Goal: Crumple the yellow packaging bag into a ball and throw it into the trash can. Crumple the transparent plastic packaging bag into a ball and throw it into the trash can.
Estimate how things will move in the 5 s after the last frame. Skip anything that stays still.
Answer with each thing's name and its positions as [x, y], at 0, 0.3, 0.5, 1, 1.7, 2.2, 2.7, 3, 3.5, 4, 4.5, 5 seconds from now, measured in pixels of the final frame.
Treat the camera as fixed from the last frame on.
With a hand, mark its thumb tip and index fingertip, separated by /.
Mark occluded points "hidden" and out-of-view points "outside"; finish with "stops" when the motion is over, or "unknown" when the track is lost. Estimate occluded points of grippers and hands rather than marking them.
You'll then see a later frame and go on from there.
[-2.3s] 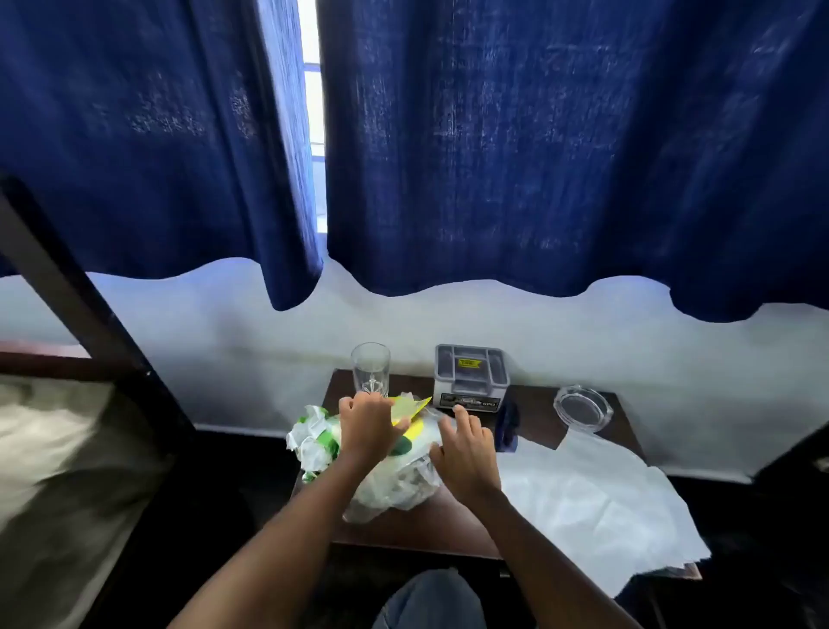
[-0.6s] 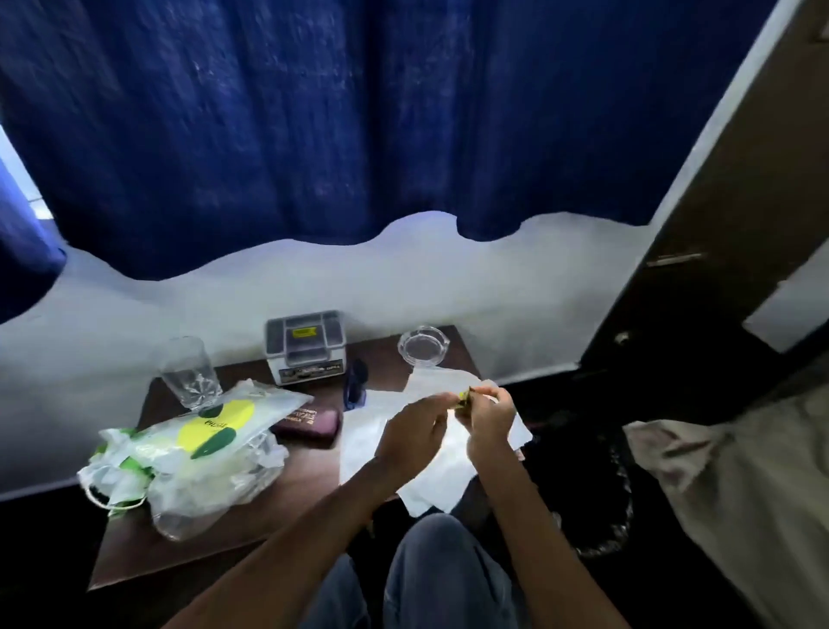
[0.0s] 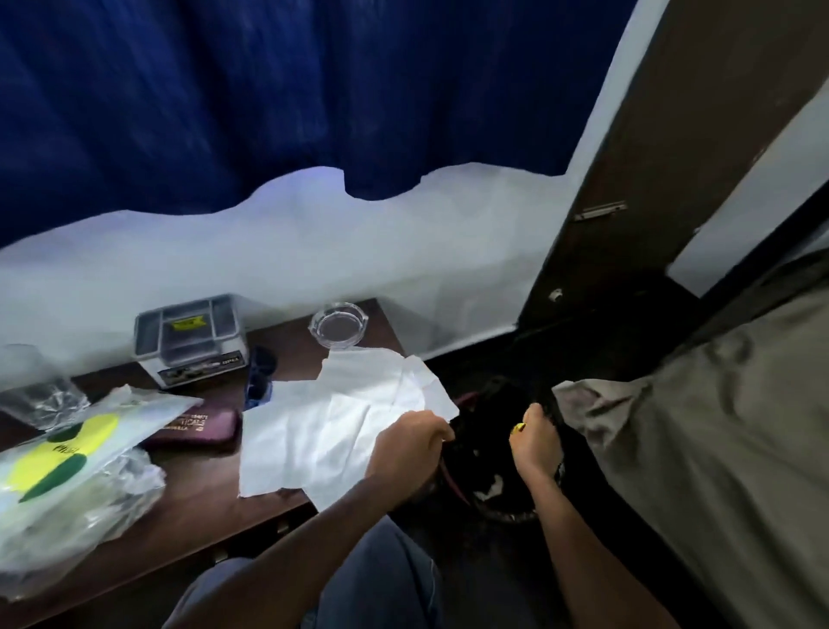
yellow food packet: [519, 427] [483, 489] stops
transparent packaging bag with yellow label: [65, 457] [65, 457] [65, 457] [65, 457] [65, 457] [32, 402] [134, 391] [149, 412] [139, 407] [182, 445] [322, 378] [496, 421]
left hand: [433, 430]/[450, 435] [423, 427]/[434, 436] [403, 425]/[420, 433] [269, 440]/[290, 445] [27, 565]/[34, 501] outside outside [4, 454]/[35, 435] [124, 464]/[118, 396] [102, 450]/[121, 463] [278, 382]/[314, 362] [504, 373]/[499, 395]
right hand: [529, 429]/[527, 420] [505, 454]/[505, 437] [503, 446]/[494, 448] [410, 401]/[406, 405] [180, 474]/[165, 493] [218, 457]/[197, 468] [187, 392]/[195, 363] [231, 405]/[186, 382] [174, 440]/[134, 447] [159, 436]/[140, 398] [303, 403]/[286, 360] [497, 415]/[498, 410]

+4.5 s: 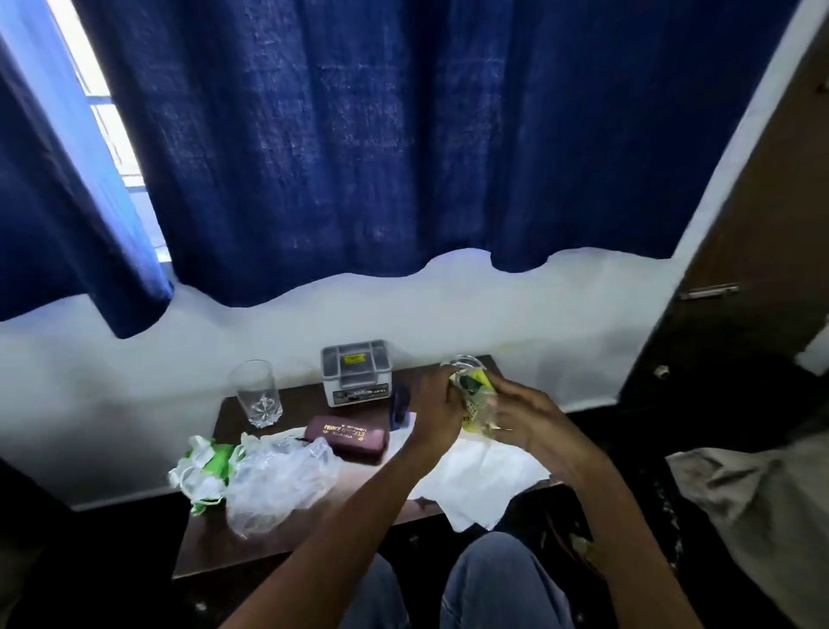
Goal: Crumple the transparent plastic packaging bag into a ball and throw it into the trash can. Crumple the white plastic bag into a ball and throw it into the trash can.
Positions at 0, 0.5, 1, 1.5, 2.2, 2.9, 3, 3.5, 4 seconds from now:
transparent packaging bag with yellow label: [474, 398] [608, 467] [587, 541] [587, 541] [587, 541] [587, 541] [587, 541] hidden hidden
white plastic bag: [280, 480] [280, 480] [280, 480] [280, 480] [280, 480] [280, 480] [271, 483] [304, 450] [349, 425]
green and white packaging bag: [205, 472] [205, 472] [205, 472] [205, 472] [205, 472] [205, 472] [206, 464] [211, 468] [225, 485]
left hand: [454, 392]/[473, 384] [620, 416]/[612, 441] [571, 442]/[583, 436] [549, 438]/[557, 434] [346, 435]/[357, 434] [188, 504]/[193, 478] [202, 502]/[203, 478] [222, 494]/[234, 473] [269, 473]/[285, 454]
right hand: [480, 404]/[467, 374] [613, 454]/[615, 449] [601, 515]/[596, 494] [609, 488]/[597, 482] [446, 421]/[445, 427] [323, 475]/[318, 438] [320, 476]/[316, 443] [369, 433]/[355, 421] [408, 421]/[396, 409]

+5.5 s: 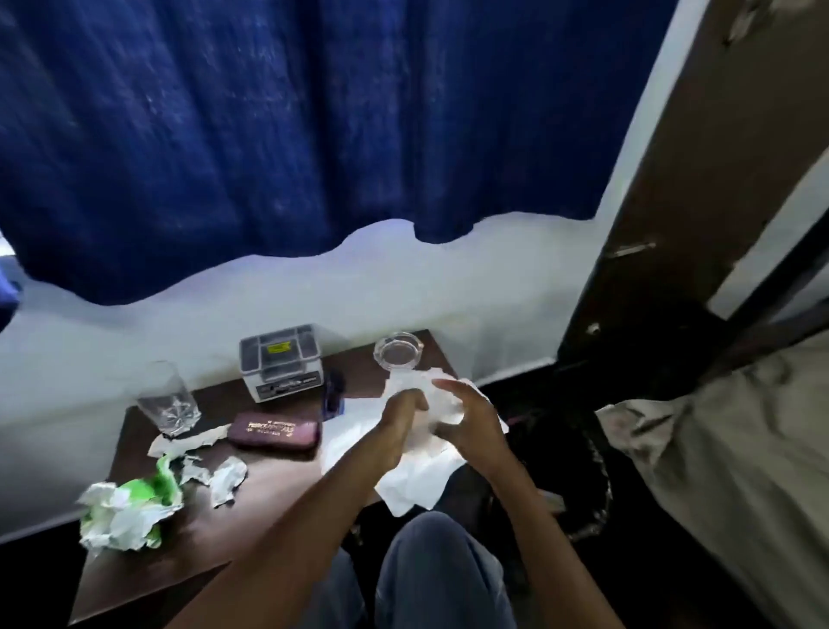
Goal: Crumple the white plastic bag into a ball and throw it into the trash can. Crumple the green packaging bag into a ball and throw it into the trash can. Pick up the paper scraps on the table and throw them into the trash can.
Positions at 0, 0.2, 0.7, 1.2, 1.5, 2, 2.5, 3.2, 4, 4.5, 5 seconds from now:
white plastic bag: [437, 412] [487, 417] [529, 499] stops
green and white packaging bag: [132, 510] [132, 510] [132, 510] [132, 510] [132, 510] [132, 510] [154, 527] [286, 447] [570, 449] [538, 454] [538, 454]
left hand: [429, 401]/[433, 405] [491, 382]/[498, 397] [496, 412]/[504, 415] [463, 413]/[472, 414] [371, 432]/[385, 430] [160, 547]/[171, 508] [54, 506]/[86, 507] [212, 467]/[235, 463] [422, 425]/[441, 432] [416, 430]/[432, 429] [286, 457]/[303, 451]
right hand: [428, 431]/[431, 387] [511, 417]/[503, 402] [541, 479]/[562, 452] [537, 435]/[528, 436] [472, 406]/[469, 412] [301, 472]/[283, 480] [276, 485]/[262, 493] [288, 427]/[255, 451] [579, 435]/[610, 449] [556, 453]/[551, 455] [416, 406]/[414, 407]

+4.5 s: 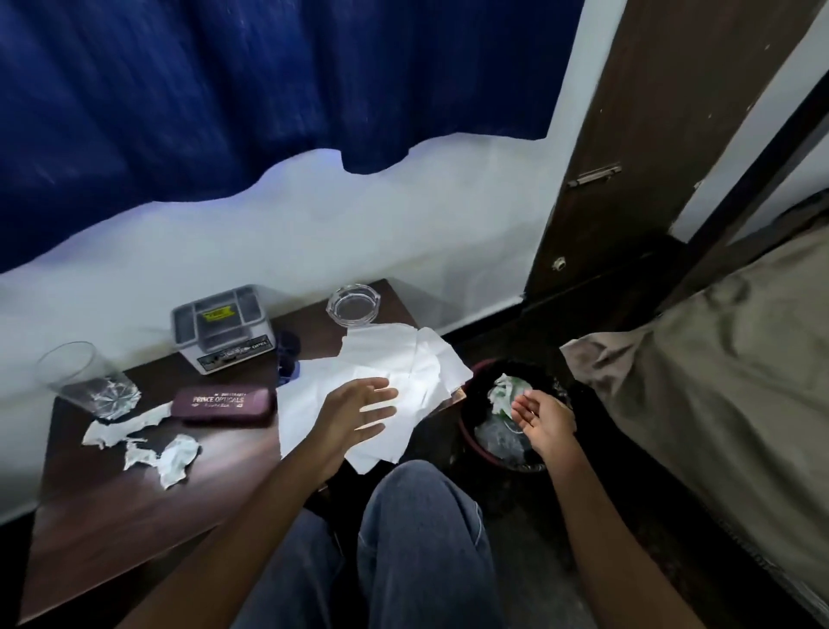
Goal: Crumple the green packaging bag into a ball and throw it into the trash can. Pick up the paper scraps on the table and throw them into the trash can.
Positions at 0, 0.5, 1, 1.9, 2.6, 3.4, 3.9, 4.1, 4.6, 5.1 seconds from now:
crumpled white paper scrap: [177, 459] [177, 459] [177, 457] [202, 443] [239, 444] [504, 407] [509, 423] hidden hidden hidden
small white paper scrap: [139, 454] [139, 454] [139, 454] [139, 454] [195, 445] [504, 407] [509, 423] hidden hidden hidden
left hand: [373, 388]/[389, 386] [232, 432]/[250, 423] [155, 481]/[166, 455] [194, 450]/[176, 444] [189, 447]/[175, 444] [401, 376]/[416, 373] [428, 376]/[444, 375] [411, 373]/[428, 371] [289, 398]/[303, 398] [143, 475]/[146, 455]
right hand: [523, 395]/[517, 398] [372, 363]/[369, 365] [213, 441]/[207, 443] [187, 452]/[187, 448] [232, 450]/[225, 441] [506, 417]/[503, 404] [529, 409]/[522, 403] [513, 394]/[510, 394] [402, 366]/[398, 367] [235, 428]/[232, 431]

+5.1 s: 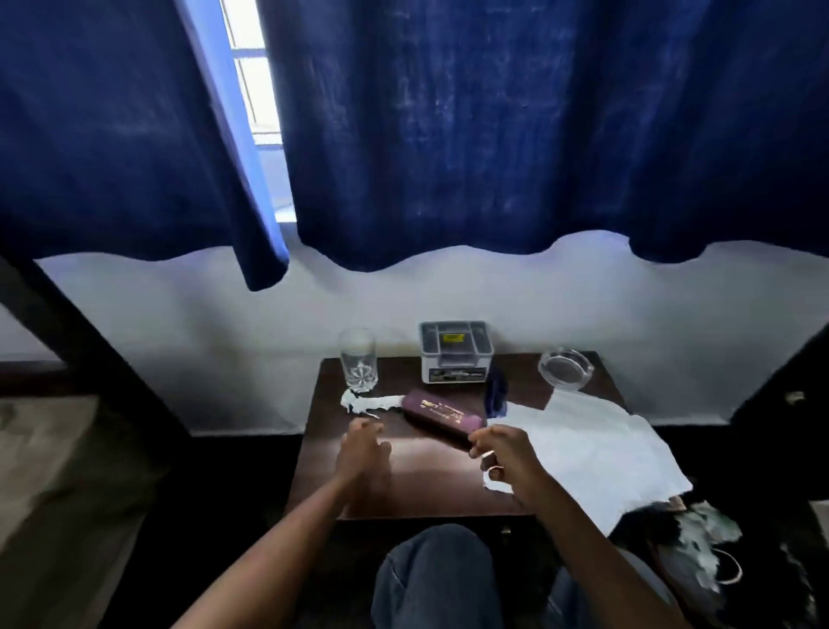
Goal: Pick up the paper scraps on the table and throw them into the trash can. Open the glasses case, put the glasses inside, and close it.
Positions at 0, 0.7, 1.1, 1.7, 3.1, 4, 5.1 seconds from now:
long white paper strip: [370, 402] [374, 410] [416, 425] [513, 442] [729, 546] hidden hidden
maroon glasses case: [442, 416] [442, 416] [442, 416] [442, 416] [442, 416] [456, 425] [451, 455]
left hand: [383, 448]/[382, 432] [360, 421]/[360, 417] [398, 432]/[395, 428] [486, 443]/[485, 432] [623, 469]/[643, 473] [439, 426]/[447, 388] [429, 460]/[434, 444]
right hand: [473, 442]/[471, 443] [477, 461]/[467, 459] [453, 434]/[450, 425] [539, 452]/[527, 445] [739, 514]/[722, 504] [534, 441]/[522, 437] [479, 430]/[478, 409]

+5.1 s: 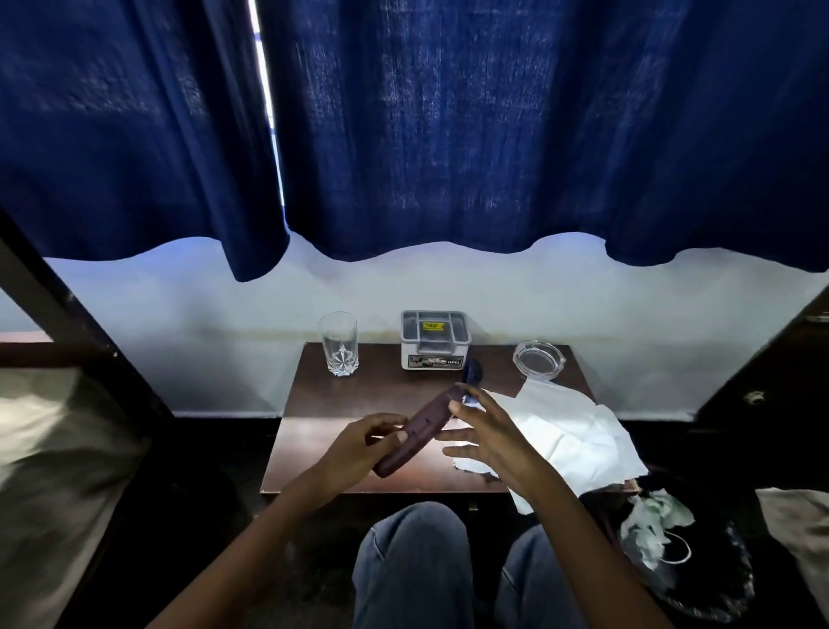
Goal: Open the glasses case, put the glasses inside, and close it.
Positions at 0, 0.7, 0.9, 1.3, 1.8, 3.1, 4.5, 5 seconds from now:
maroon glasses case: [421, 431] [441, 456] [442, 456] [442, 452] [447, 444] [397, 431] [391, 441] [398, 437]
left hand: [400, 434]/[405, 421] [429, 447]/[416, 446] [427, 447]/[414, 442] [427, 442]/[414, 435] [428, 435]/[414, 432] [351, 435]/[354, 436] [354, 426]/[365, 412] [373, 418]/[384, 405]
right hand: [447, 407]/[448, 389] [453, 426]/[471, 423] [453, 425]/[471, 423] [452, 420]/[472, 419] [457, 416]/[474, 411] [431, 449]/[437, 428] [471, 390]/[464, 389] [471, 372]/[466, 372]

